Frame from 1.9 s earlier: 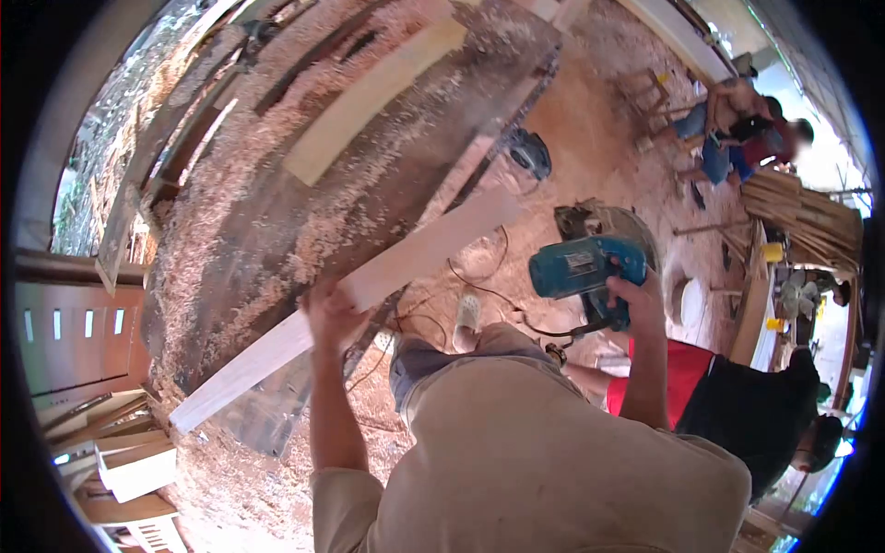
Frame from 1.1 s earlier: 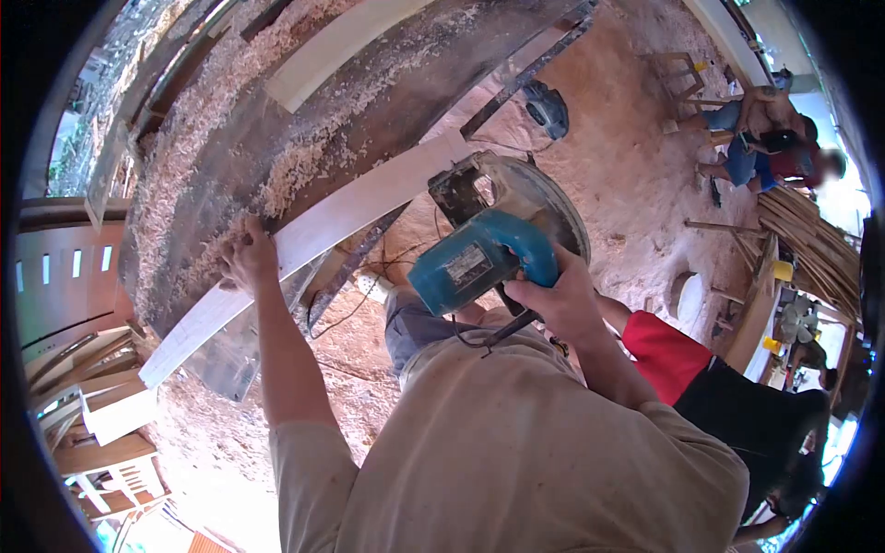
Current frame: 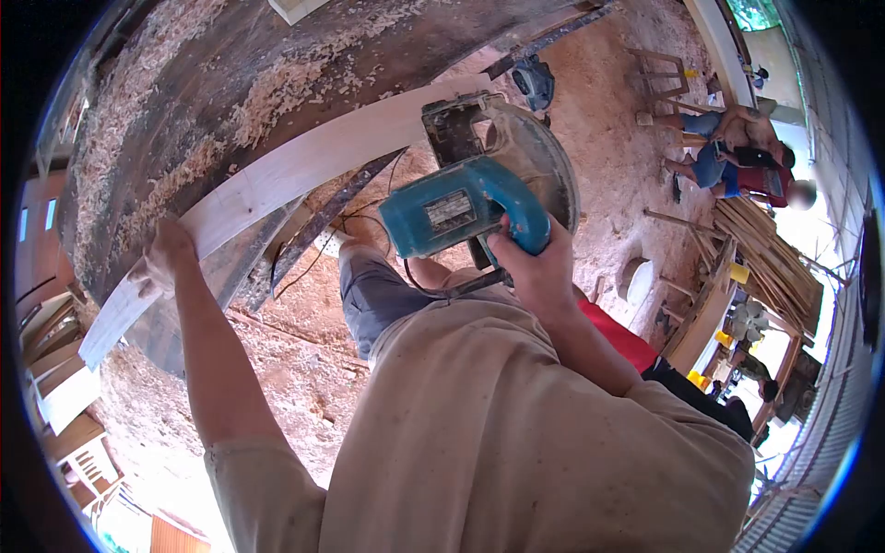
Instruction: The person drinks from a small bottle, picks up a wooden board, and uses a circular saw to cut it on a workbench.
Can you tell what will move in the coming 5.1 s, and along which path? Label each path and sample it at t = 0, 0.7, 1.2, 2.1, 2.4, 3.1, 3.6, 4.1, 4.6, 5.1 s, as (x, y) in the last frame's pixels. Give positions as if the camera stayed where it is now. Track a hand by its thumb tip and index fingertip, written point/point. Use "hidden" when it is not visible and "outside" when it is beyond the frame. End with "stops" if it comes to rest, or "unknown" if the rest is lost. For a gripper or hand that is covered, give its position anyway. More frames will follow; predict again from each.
teal circular saw: (476, 194) (475, 189) (475, 186) (470, 182) (468, 179) (470, 175) (466, 171) (464, 168) stops
left hand: (167, 211)/(161, 225) (165, 214)/(159, 229) (162, 212)/(157, 234) (162, 215)/(153, 235) (167, 214)/(158, 229) (163, 216)/(156, 228) (166, 215)/(155, 229) (163, 217)/(144, 240) stops
right hand: (495, 232)/(501, 219) (496, 228)/(503, 214) (493, 229)/(498, 214) (485, 226)/(493, 210) (484, 225)/(492, 212) (481, 222)/(493, 215) (481, 216)/(493, 212) (483, 211)/(495, 203) stops

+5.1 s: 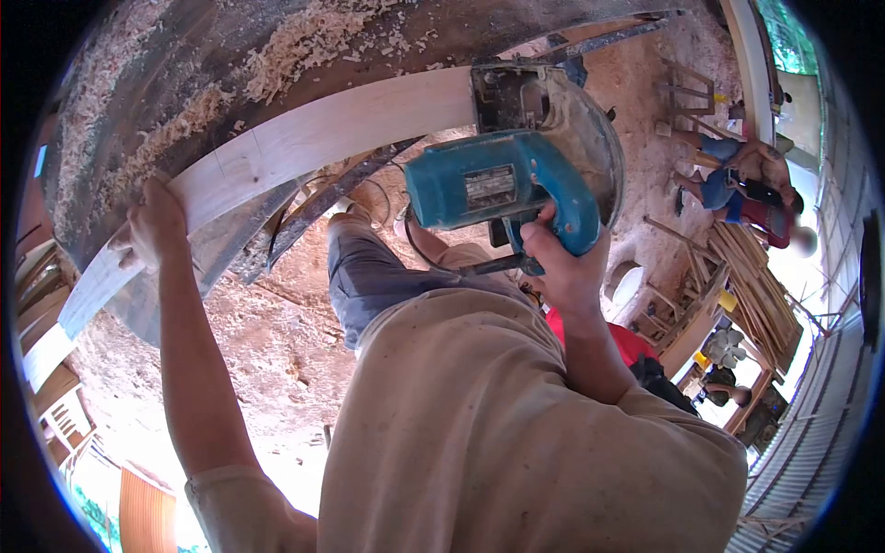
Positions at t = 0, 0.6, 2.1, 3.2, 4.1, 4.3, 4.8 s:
long pale wooden beam: (270, 152) (295, 144) (308, 137) (302, 138) (303, 135) (303, 135) (296, 140)
teal circular saw: (514, 169) (518, 173) (518, 162) (515, 152) (514, 138) (514, 137) (508, 130)
left hand: (149, 174)/(134, 200) (374, 89)/(382, 62) (384, 89)/(385, 76) (381, 90)/(383, 76) (385, 89)/(383, 77) (383, 90)/(383, 77) (378, 92)/(381, 76)
right hand: (527, 225)/(540, 216) (525, 229)/(536, 208) (520, 239)/(539, 218) (520, 231)/(537, 210) (522, 215)/(539, 199) (520, 214)/(538, 198) (516, 206)/(535, 194)

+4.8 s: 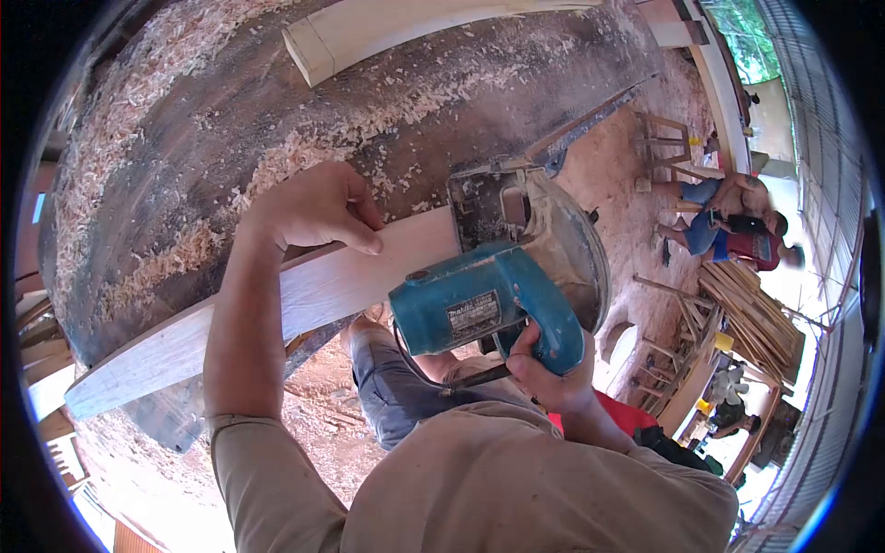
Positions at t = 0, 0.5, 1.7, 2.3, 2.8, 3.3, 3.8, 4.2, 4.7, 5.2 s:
long pale wooden beam: (296, 297) (297, 297) (267, 279) (232, 431) (229, 337) (312, 288) (333, 262) (326, 266) (339, 259) (340, 259)
teal circular saw: (501, 281) (501, 270) (592, 357) (625, 358) (608, 343) (599, 377) (579, 390) (564, 370) (536, 340) (538, 331)
left hand: (371, 246)/(372, 222) (373, 246)/(372, 226) (121, 340)/(118, 375) (119, 516)/(105, 485) (267, 487)/(208, 469) (282, 340)/(266, 302) (371, 277)/(347, 214) (387, 226)/(381, 187) (362, 218)/(357, 197) (358, 217)/(355, 194)
right hand: (512, 358)/(528, 344) (512, 351)/(529, 335) (596, 390)/(601, 369) (630, 370)/(632, 357) (610, 359)/(611, 345) (600, 398)/(604, 380) (580, 433)/(587, 402) (564, 421)/(568, 385) (537, 398)/(550, 378) (542, 386)/(555, 370)

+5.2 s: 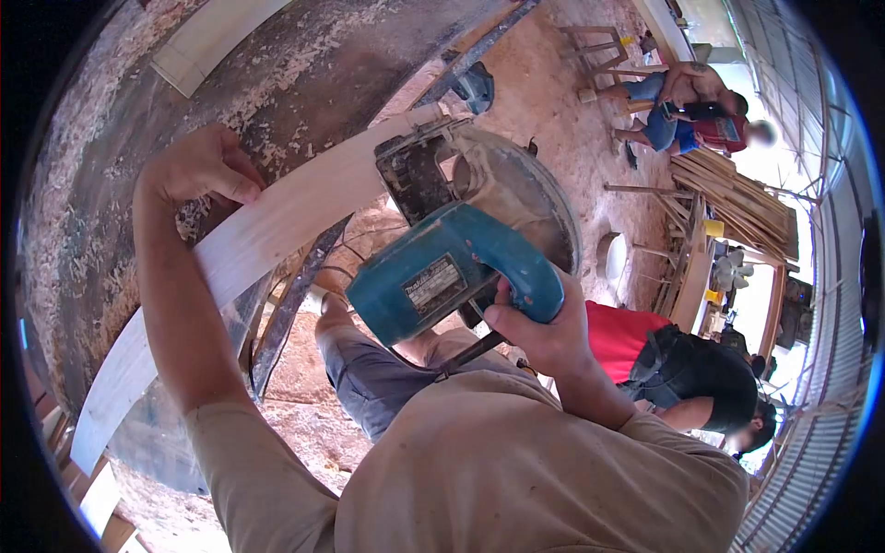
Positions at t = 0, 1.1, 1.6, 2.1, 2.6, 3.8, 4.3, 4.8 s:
long pale wooden beam: (249, 243) (244, 248) (244, 248) (244, 248) (242, 249) (237, 254) stops
teal circular saw: (466, 246) (460, 241) (458, 237) (453, 233) (450, 228) (439, 210) (436, 205) (433, 200)
right hand: (491, 309)/(502, 286) (483, 309)/(494, 288) (480, 309)/(491, 285) (476, 304)/(488, 286) (473, 301)/(484, 281) (471, 284)/(479, 258) (464, 282)/(475, 257) (466, 276)/(475, 247)

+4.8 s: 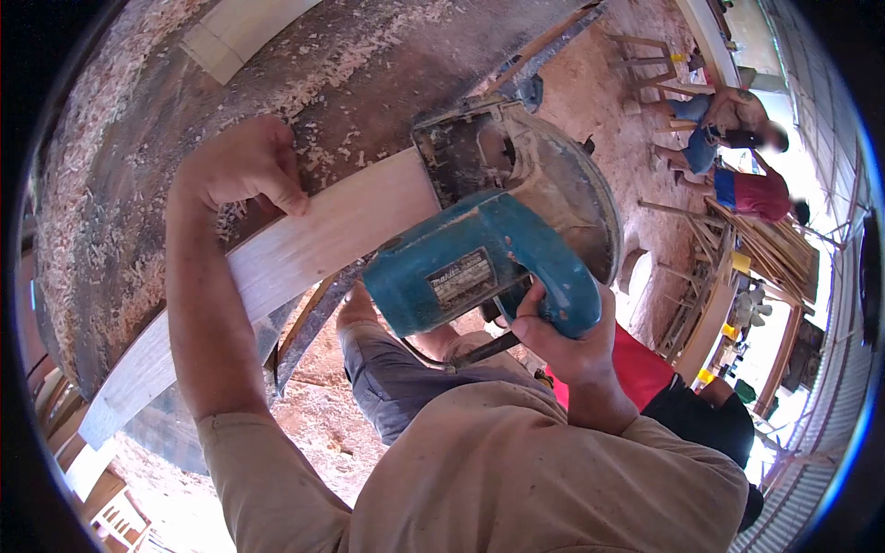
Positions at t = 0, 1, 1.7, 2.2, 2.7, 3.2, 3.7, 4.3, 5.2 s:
long pale wooden beam: (271, 268) (269, 269) (266, 272) (263, 272) (260, 276) (254, 277) (252, 279) (255, 280) (245, 323)
teal circular saw: (494, 238) (496, 239) (487, 225) (485, 219) (485, 215) (481, 204) (481, 193) (471, 174) (723, 170)
left hand: (292, 208)/(285, 183) (292, 209)/(285, 185) (294, 213)/(285, 188) (295, 213)/(283, 188) (297, 211)/(283, 190) (296, 211)/(284, 186) (298, 211)/(286, 188) (297, 207)/(289, 190) (324, 235)/(279, 172)
right hand: (518, 322)/(531, 293) (518, 322)/(528, 290) (511, 312)/(527, 285) (510, 307)/(525, 283) (509, 301)/(522, 273) (505, 295)/(518, 269) (505, 282)/(519, 256) (496, 258)/(508, 223) (729, 216)/(730, 192)

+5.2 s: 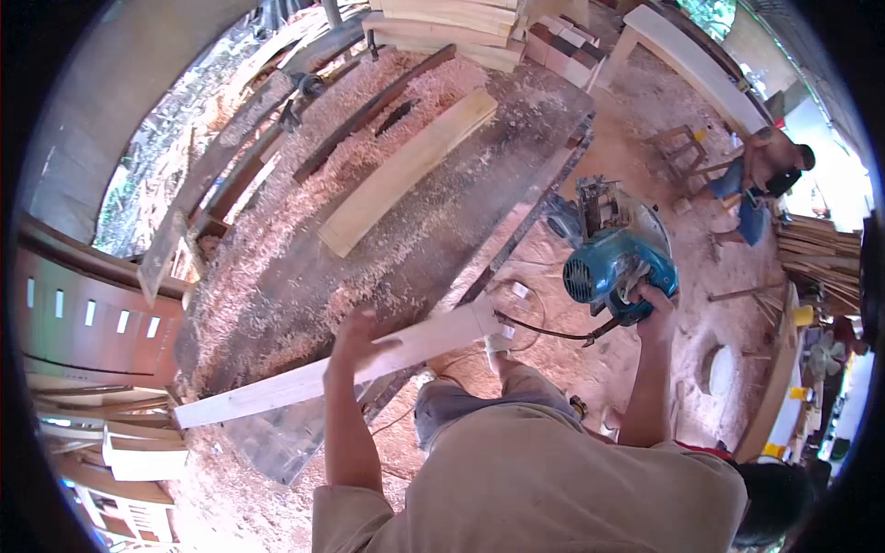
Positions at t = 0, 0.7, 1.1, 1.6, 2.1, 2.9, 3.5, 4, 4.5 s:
long pale wooden beam: (346, 369) (361, 362) (361, 362) (368, 374) (495, 356) (657, 230) (603, 81) (592, 44) (545, 50)
teal circular saw: (618, 254) (599, 167) (527, 138) (518, 133) stops
short curved yellowish board: (407, 166) (368, 194) (345, 215) (345, 215) (345, 215) (345, 215) (345, 215) (345, 215) hidden
left hand: (391, 335)/(372, 304) (316, 268)/(292, 267) (375, 377)/(374, 389) (427, 347)/(427, 340) (555, 344)/(555, 331) (653, 240)/(631, 220) (673, 73)/(663, 71) (608, 37)/(602, 42) (540, 43)/(536, 49)
right hand: (644, 286)/(648, 265) (626, 193)/(618, 179) (553, 148)/(547, 142) (544, 192)/(538, 200) (611, 283)/(601, 297) (699, 166)/(694, 170) (702, 150)/(693, 152) (702, 82)/(696, 87) (619, 34)/(617, 41)

